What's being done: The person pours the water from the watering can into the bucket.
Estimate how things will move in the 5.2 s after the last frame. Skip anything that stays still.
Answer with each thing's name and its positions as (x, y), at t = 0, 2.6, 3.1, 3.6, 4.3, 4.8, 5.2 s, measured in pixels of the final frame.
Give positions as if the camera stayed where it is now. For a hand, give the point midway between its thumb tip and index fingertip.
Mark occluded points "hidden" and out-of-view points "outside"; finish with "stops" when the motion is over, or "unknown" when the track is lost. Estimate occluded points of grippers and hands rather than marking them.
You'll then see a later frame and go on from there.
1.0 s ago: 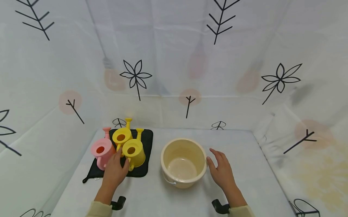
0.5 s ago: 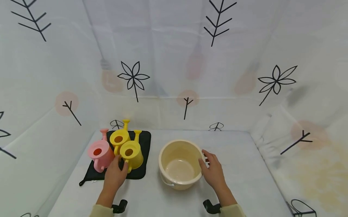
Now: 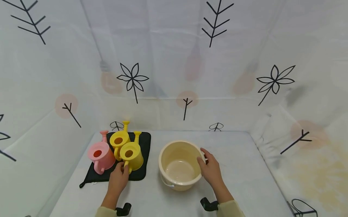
yellow watering can: (132, 156) (137, 157) (138, 153) (136, 153) (141, 155) (147, 157) (151, 158)
left hand: (132, 165) (133, 166) (131, 163) (128, 160) (133, 156) (140, 155) (144, 154)

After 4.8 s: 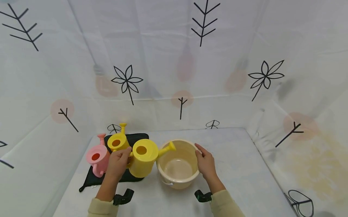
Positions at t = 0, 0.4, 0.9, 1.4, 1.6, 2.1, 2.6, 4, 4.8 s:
yellow watering can: (144, 157) (147, 157) (149, 156) (150, 156) (150, 156) (151, 155) stops
left hand: (137, 155) (141, 154) (146, 151) (148, 150) (148, 150) (149, 149) (150, 148) stops

